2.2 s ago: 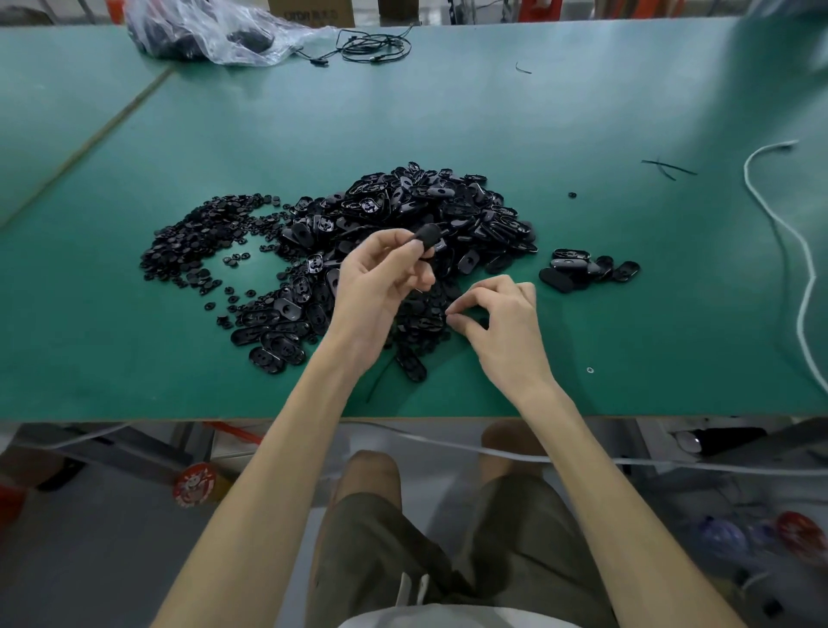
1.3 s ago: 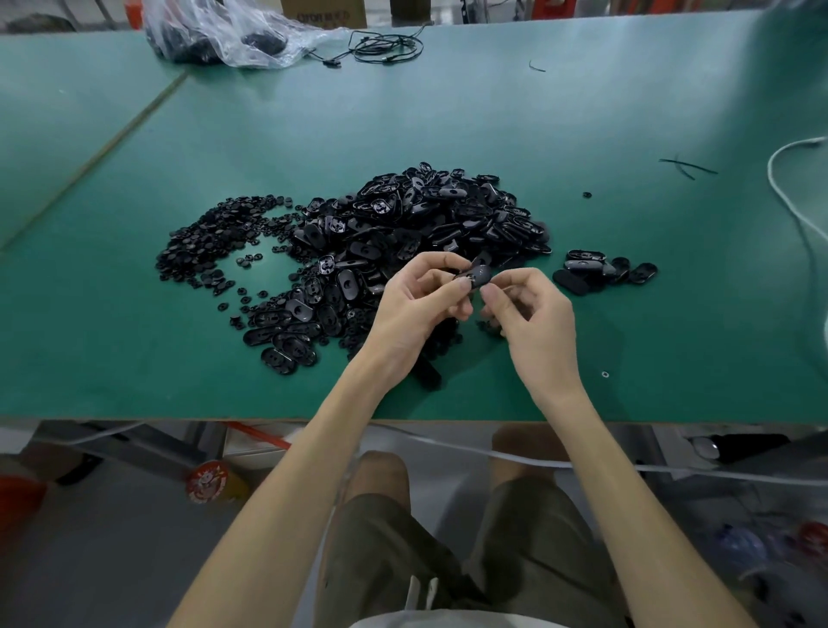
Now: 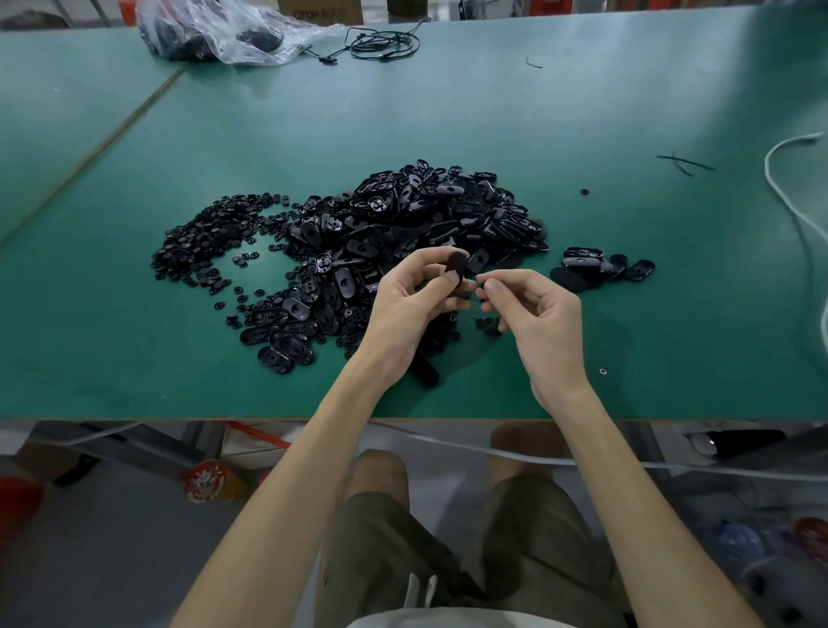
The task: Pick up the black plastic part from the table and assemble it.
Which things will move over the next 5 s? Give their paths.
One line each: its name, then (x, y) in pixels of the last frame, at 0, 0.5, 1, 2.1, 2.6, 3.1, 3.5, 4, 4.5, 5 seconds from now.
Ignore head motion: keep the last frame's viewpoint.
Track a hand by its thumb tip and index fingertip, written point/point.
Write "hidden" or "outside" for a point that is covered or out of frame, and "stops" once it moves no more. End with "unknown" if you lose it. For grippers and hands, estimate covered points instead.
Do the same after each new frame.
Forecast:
black oval plastic shell: (457, 265) (461, 265) (463, 276) (485, 281) (483, 284) (488, 285) (480, 288) (466, 296) (476, 293) (555, 256)
left hand: (453, 278)/(464, 261) (459, 276)/(463, 256) (457, 272)/(458, 275) (475, 290)/(476, 283) (473, 298)/(476, 286) (471, 296)/(476, 292) (468, 298)/(472, 298) (465, 300)/(469, 302) (466, 296)/(471, 294) (456, 287)/(465, 272)
right hand: (488, 284)/(482, 276) (487, 289)/(483, 273) (484, 291)/(484, 281) (496, 284)/(501, 278) (494, 284)/(499, 280) (486, 289)/(489, 274) (489, 289)/(481, 274) (481, 295)/(473, 288) (491, 291)/(475, 279) (558, 283)/(568, 254)

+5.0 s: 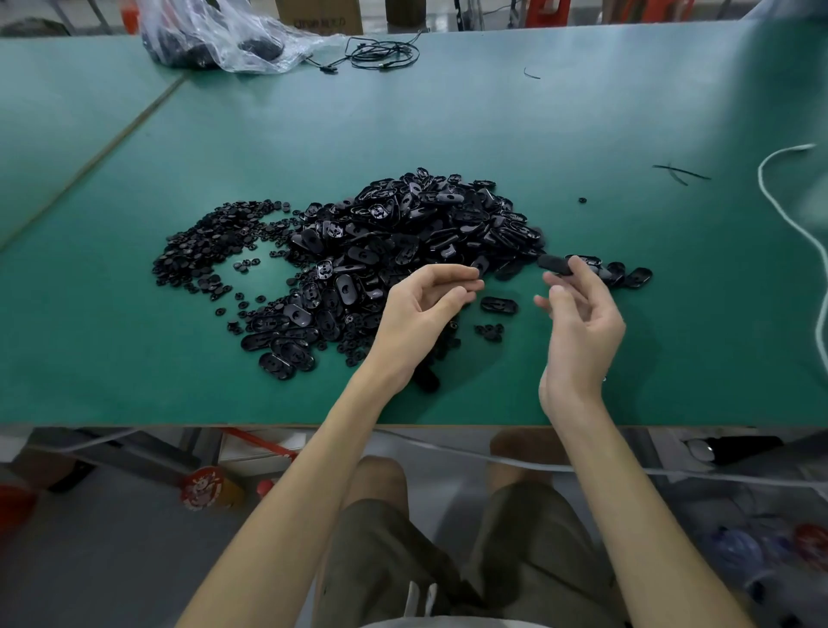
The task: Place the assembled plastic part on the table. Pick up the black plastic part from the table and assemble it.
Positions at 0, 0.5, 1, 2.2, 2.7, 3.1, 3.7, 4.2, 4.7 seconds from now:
black oval plastic shell: (555, 264) hidden hidden (574, 286) stops
black oval plastic shell: (498, 306) (498, 306) (501, 305) (484, 288) (475, 289) stops
left hand: (456, 294)/(466, 280) (464, 304)/(479, 283) (493, 335)/(502, 325) (465, 298)/(471, 287) (456, 290)/(462, 281) (456, 289)/(462, 286) (458, 290)/(461, 287) stops
right hand: (557, 291)/(568, 262) (540, 296)/(589, 251) (549, 300)/(586, 268) (496, 297)/(492, 279) (481, 306)/(482, 281) (482, 304)/(485, 282) (479, 306)/(482, 283) (475, 309)/(478, 290) (476, 310)/(482, 290)

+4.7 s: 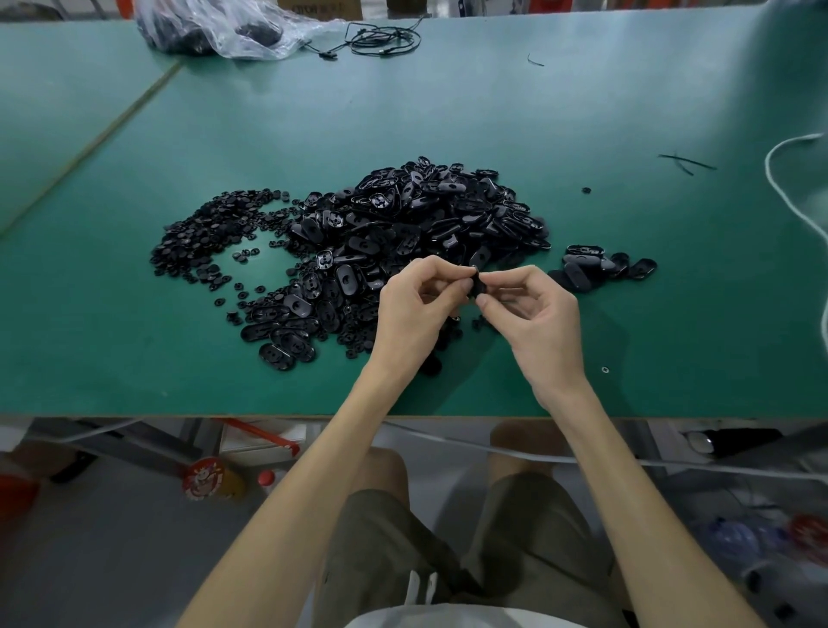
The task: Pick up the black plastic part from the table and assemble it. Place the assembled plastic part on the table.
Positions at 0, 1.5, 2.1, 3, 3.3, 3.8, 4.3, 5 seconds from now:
black oval plastic shell: (476, 284) (479, 278) (485, 280) (479, 284) (478, 283) (502, 277) (523, 269) (552, 259)
left hand: (464, 285)/(465, 278) (474, 290)/(478, 260) (480, 294)/(482, 273) (475, 295)/(477, 276) (471, 291)/(476, 274) (446, 275)/(461, 256) (407, 265)/(426, 242) (414, 272)/(436, 254)
right hand: (478, 301)/(484, 281) (474, 303)/(487, 292) (493, 281)/(496, 282) (488, 285)/(490, 290) (485, 289)/(490, 275) (519, 279)/(512, 275) (550, 293)/(569, 256) (454, 291)/(476, 276)

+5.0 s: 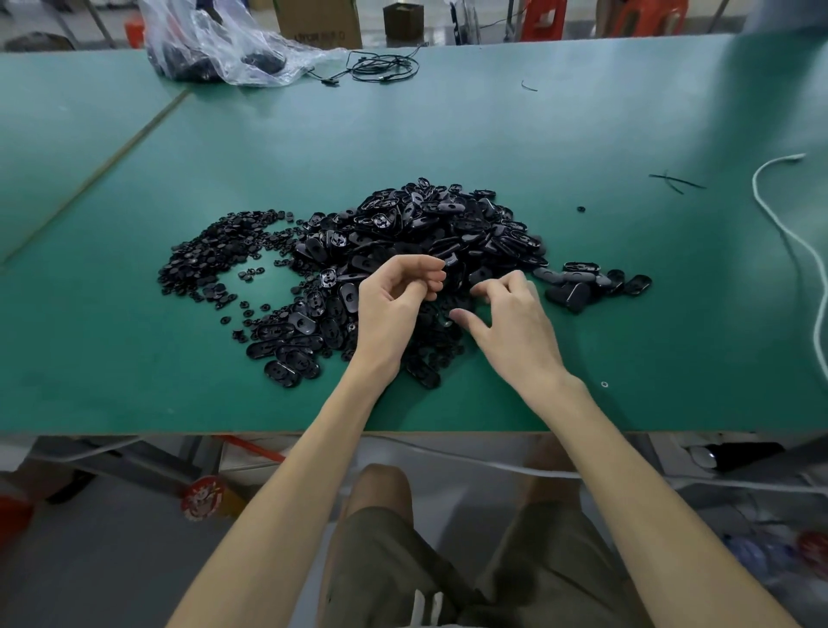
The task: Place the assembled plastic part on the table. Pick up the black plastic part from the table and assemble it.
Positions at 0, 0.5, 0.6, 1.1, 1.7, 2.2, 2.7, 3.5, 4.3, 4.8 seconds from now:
black oval plastic shell: hidden (470, 292) (470, 286) (435, 270) (431, 275) (431, 272) (437, 266) (445, 271) (449, 279) (465, 279)
small black plastic button: hidden hidden hidden hidden hidden (442, 324) (446, 317) (484, 291) (481, 290) (476, 289)
left hand: (416, 289)/(436, 271) (423, 284)/(440, 267) (437, 281)/(446, 267) (422, 270)/(426, 266) (427, 277)/(432, 274) (427, 274)/(437, 268) (433, 281)/(442, 259) (440, 285)/(446, 261) (438, 279)/(442, 271) (451, 284)/(452, 281)
right hand: (454, 307)/(475, 292) (471, 299)/(477, 292) (471, 294)/(479, 286) (448, 322)/(457, 311) (446, 325)/(449, 321) (442, 329)/(447, 327) (445, 324)/(450, 313) (487, 290)/(489, 282) (487, 288)/(489, 279) (478, 295)/(484, 278)

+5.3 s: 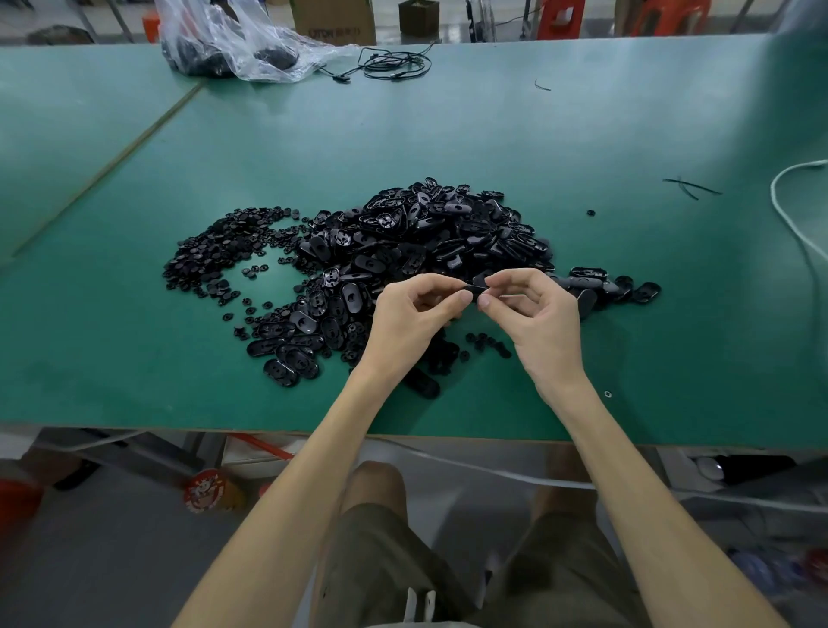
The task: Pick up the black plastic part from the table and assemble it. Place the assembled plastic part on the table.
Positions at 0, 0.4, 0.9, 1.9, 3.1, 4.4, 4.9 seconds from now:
black oval plastic shell: (475, 289) (476, 290) (475, 291) (469, 302) (463, 301) hidden hidden
left hand: (467, 296)/(467, 289) (472, 302)/(472, 293) (469, 303)/(469, 295) (471, 307)/(470, 306) (464, 306)/(470, 303) (483, 312)/(489, 287) (478, 307)/(480, 278)
right hand: (480, 299)/(490, 282) (482, 299)/(490, 284) (481, 299)/(489, 287) (478, 301)/(478, 293) (476, 301)/(471, 289) (559, 291)/(601, 255) (572, 294)/(616, 263)

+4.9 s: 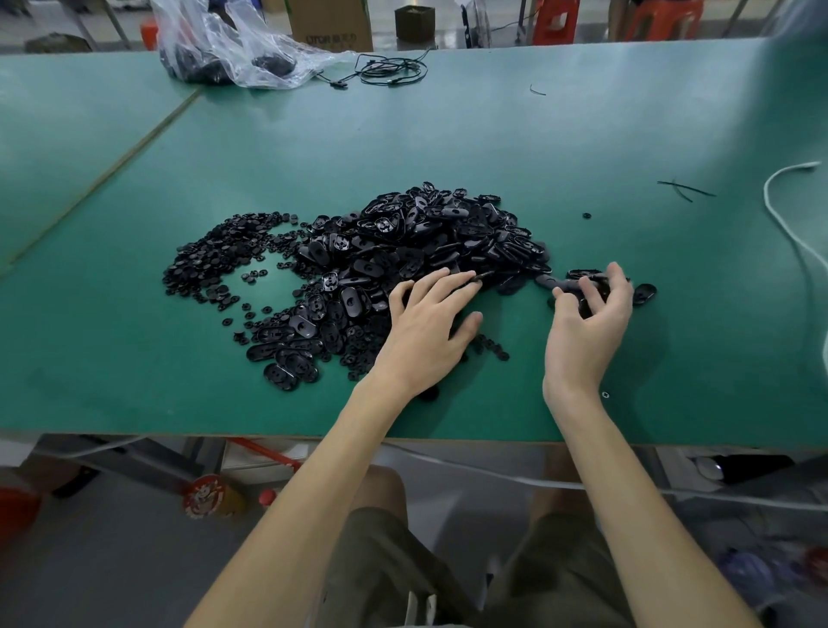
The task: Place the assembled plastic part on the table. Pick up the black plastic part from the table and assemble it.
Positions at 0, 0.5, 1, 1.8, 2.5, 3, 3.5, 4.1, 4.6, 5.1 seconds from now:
black oval plastic shell: hidden (423, 271) (450, 276) (465, 299) (469, 299) (472, 298) (471, 298) (479, 296) (470, 303) (462, 309)
small black plastic button: hidden hidden (459, 323) (484, 296) (481, 297) hidden hidden hidden hidden hidden
left hand: (476, 310)/(478, 281) (429, 270)/(418, 278) (438, 282)/(448, 275) (466, 310)/(466, 293) (472, 316)/(462, 289) (468, 312)/(460, 291) (468, 312)/(461, 296) (468, 310)/(462, 299) (470, 316)/(466, 304) (467, 317)/(462, 306)
right hand: (569, 296)/(612, 266) (454, 321)/(458, 310) (463, 323)/(464, 324) (488, 301)/(495, 290) (482, 302)/(490, 292) (480, 305)/(491, 293) (476, 309)/(485, 299) (475, 307)/(490, 290) (474, 314)/(481, 306) (475, 312)/(474, 305)

